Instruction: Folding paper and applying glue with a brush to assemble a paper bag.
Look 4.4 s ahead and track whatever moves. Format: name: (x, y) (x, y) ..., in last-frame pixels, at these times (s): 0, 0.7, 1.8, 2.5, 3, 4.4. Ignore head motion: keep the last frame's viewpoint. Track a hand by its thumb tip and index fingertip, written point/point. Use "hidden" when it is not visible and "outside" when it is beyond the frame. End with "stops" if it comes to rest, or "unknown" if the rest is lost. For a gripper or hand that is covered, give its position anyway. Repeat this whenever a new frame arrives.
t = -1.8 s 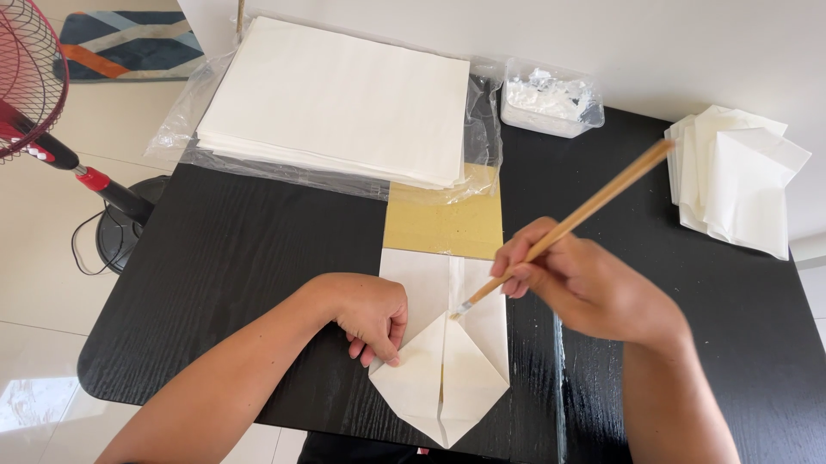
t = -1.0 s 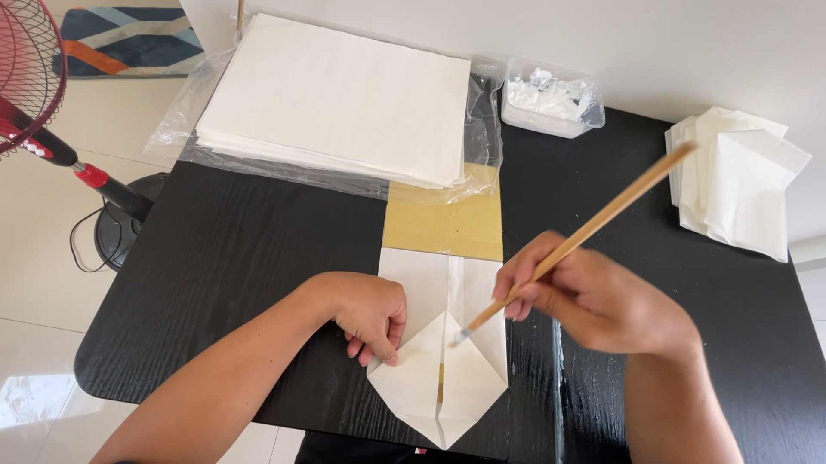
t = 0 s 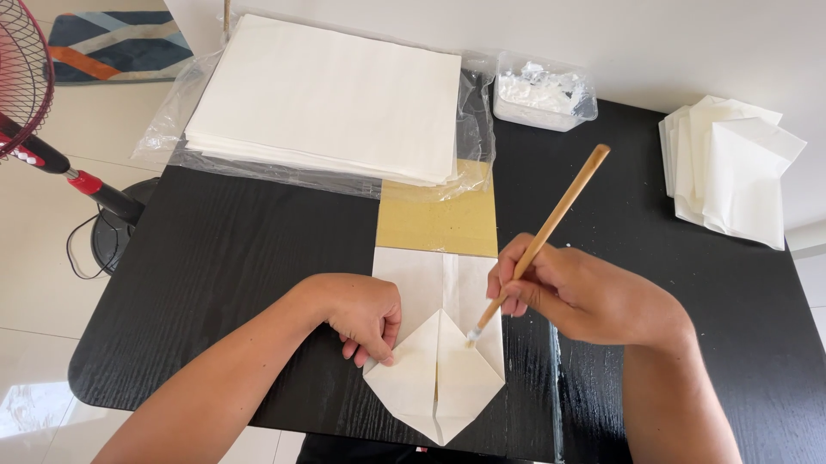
wooden glue brush: (537, 246) (532, 249) (577, 219) (697, 133) (620, 107) (610, 136)
white paper bag: (435, 339) (434, 340) (435, 341) (436, 338) (435, 322) (435, 337)
left hand: (388, 364)/(375, 359) (386, 363)/(375, 360) (387, 365)/(374, 360) (386, 363)/(373, 358) (382, 358)/(371, 356) (401, 360)/(403, 344)
right hand: (511, 287)/(502, 294) (505, 291)/(496, 294) (524, 256)/(521, 261) (656, 129)/(665, 136) (601, 96)/(607, 102) (459, 366)/(451, 321)

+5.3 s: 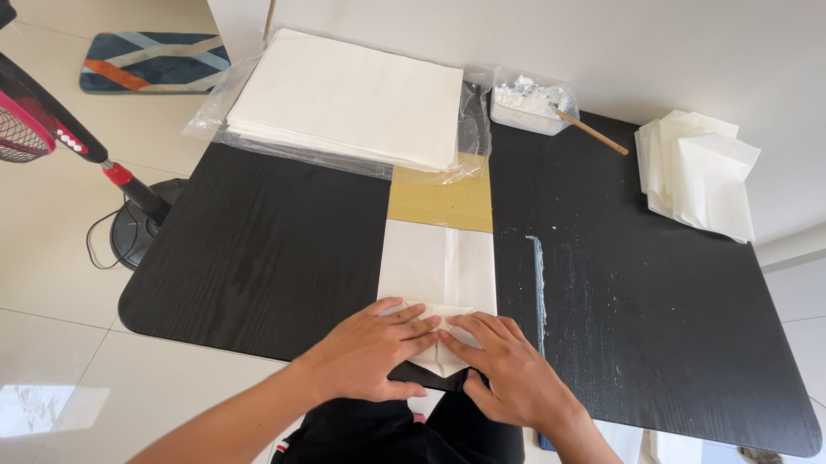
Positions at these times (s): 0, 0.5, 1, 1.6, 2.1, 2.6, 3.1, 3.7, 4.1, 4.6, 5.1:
wooden glue brush: (589, 130) (589, 130) (589, 130) (589, 130) (589, 130) (640, 114) (645, 103) (652, 132) (621, 187) (632, 194) (638, 198)
left hand: (424, 395)/(439, 332) (430, 369)/(440, 339) (424, 349)/(433, 317) (440, 327)/(427, 308) (448, 368)/(444, 323) (430, 371)/(436, 366) (431, 362)/(403, 374) (442, 384)/(423, 365) (445, 384)/(434, 347) (447, 385)/(438, 354) (445, 391)/(437, 356)
right hand: (472, 369)/(441, 337) (455, 369)/(440, 343) (450, 366)/(444, 338) (452, 342)/(451, 327) (575, 153)/(608, 152) (637, 111)/(629, 107) (674, 107)/(655, 110) (688, 114)/(656, 128) (671, 175)/(641, 179) (675, 180)/(646, 186) (690, 182)/(657, 191)

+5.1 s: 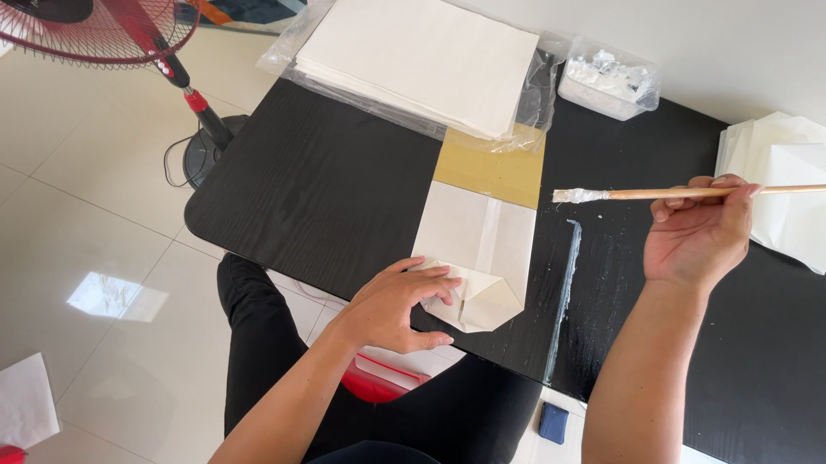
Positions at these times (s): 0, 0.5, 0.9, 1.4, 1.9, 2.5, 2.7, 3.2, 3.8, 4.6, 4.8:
wooden glue brush: (692, 192) (683, 194) (689, 195) (694, 196) (687, 193) (685, 193) (683, 194) (684, 193) (633, 317) (590, 329) (609, 339)
left hand: (448, 344)/(448, 312) (446, 349)/(446, 319) (445, 350)/(446, 320) (443, 352)/(439, 323) (445, 353)/(439, 322) (445, 353)/(437, 322) (444, 353)/(436, 322) (442, 348)/(433, 324) (451, 343)/(450, 307) (451, 343)/(459, 295) (451, 346)/(460, 294)
right hand: (757, 183)/(716, 189) (740, 183)/(701, 191) (749, 185)/(710, 190) (752, 188)/(714, 194) (746, 185)/(707, 190) (742, 185)/(705, 188) (741, 184)/(702, 187) (737, 184)/(700, 189) (625, 326)/(597, 322) (585, 339)/(560, 338) (612, 352)/(580, 347)

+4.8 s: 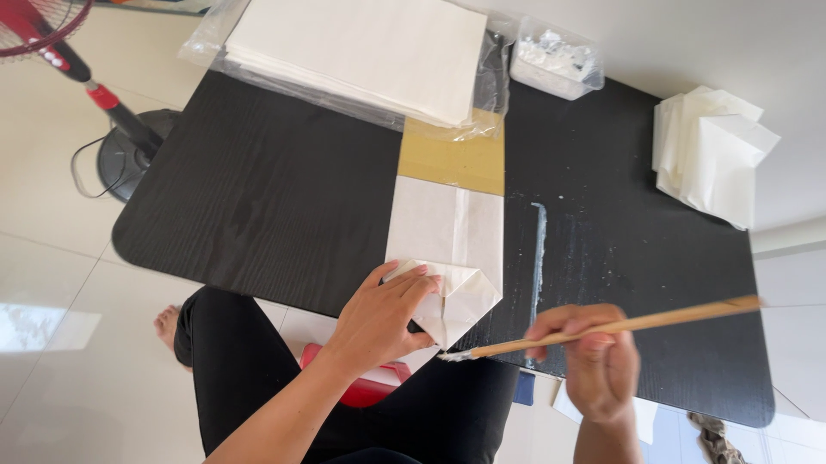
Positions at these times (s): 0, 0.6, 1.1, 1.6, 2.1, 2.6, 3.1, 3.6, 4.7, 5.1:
wooden glue brush: (600, 329) (612, 276) (601, 255) (605, 273) (614, 282) (625, 297) (603, 317) (611, 335) (608, 348) (629, 322)
right hand: (598, 337)/(566, 335) (674, 279)/(643, 276) (658, 257)/(626, 248) (669, 276)/(638, 265) (681, 287)/(648, 275) (692, 305)/(659, 293) (584, 321)/(558, 316) (619, 340)/(584, 337) (595, 356)/(564, 349) (623, 321)/(600, 316)

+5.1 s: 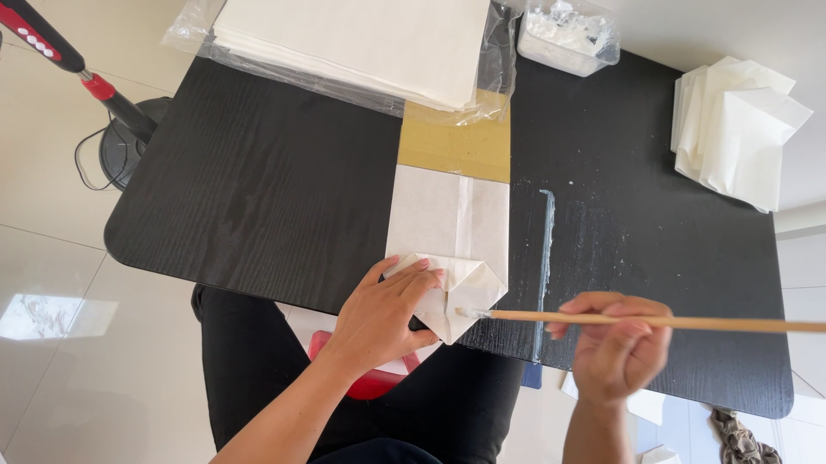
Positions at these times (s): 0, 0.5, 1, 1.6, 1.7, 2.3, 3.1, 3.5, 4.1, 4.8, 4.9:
wooden glue brush: (643, 321) (641, 318) (571, 297) (558, 297) (565, 298) (607, 312) (569, 305) (590, 318) (578, 330) (597, 340) (600, 340)
right hand: (636, 320)/(612, 313) (639, 315)/(618, 313) (573, 295)/(557, 296) (561, 294)/(545, 295) (570, 294)/(554, 297) (610, 307)/(588, 308) (569, 300)/(551, 305) (589, 315)/(573, 317) (577, 326)/(560, 329) (603, 338)/(583, 339) (603, 336)/(587, 339)

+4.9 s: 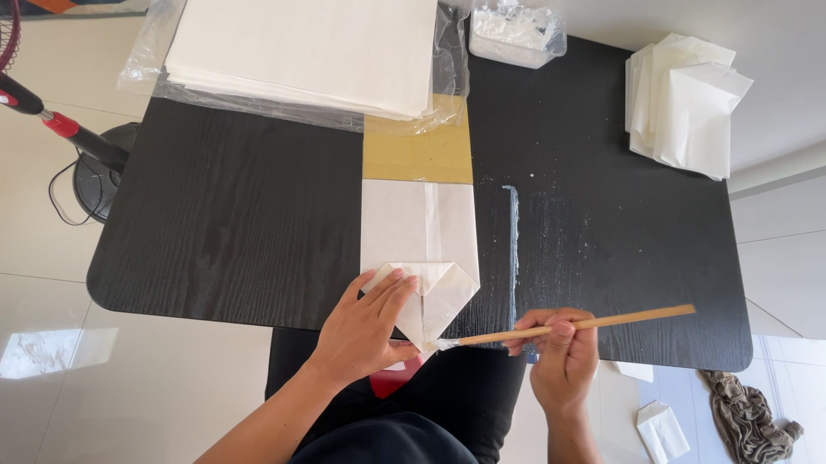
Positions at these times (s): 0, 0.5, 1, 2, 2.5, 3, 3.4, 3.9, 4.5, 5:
wooden glue brush: (560, 327) (537, 309) (542, 313) (557, 319) (659, 158) (569, 53) (557, 62) stops
white paper bag: (419, 259) (420, 260) (421, 260) (421, 259) (422, 252) (423, 251) (424, 246) (423, 247) (391, 292) (382, 323)
yellow cardboard template: (417, 144) (417, 144) (417, 144) (417, 144) (417, 144) (417, 144) (417, 144) (417, 144) (414, 177) (425, 199)
left hand: (422, 349)/(414, 284) (420, 350)/(413, 283) (422, 348)/(412, 283) (422, 351)/(415, 283) (430, 329)/(418, 282) (431, 329)/(423, 275) (437, 314)/(424, 262) (432, 289)/(420, 241) (374, 347)/(378, 334) (359, 401)/(370, 362)
right hand: (564, 323)/(550, 327) (539, 304)/(526, 308) (545, 310)/(529, 312) (565, 313)/(549, 318) (640, 148)/(652, 145) (560, 53)/(561, 49) (537, 83)/(569, 52) (486, 241)/(499, 201) (441, 264)/(447, 242) (445, 180)/(466, 164)

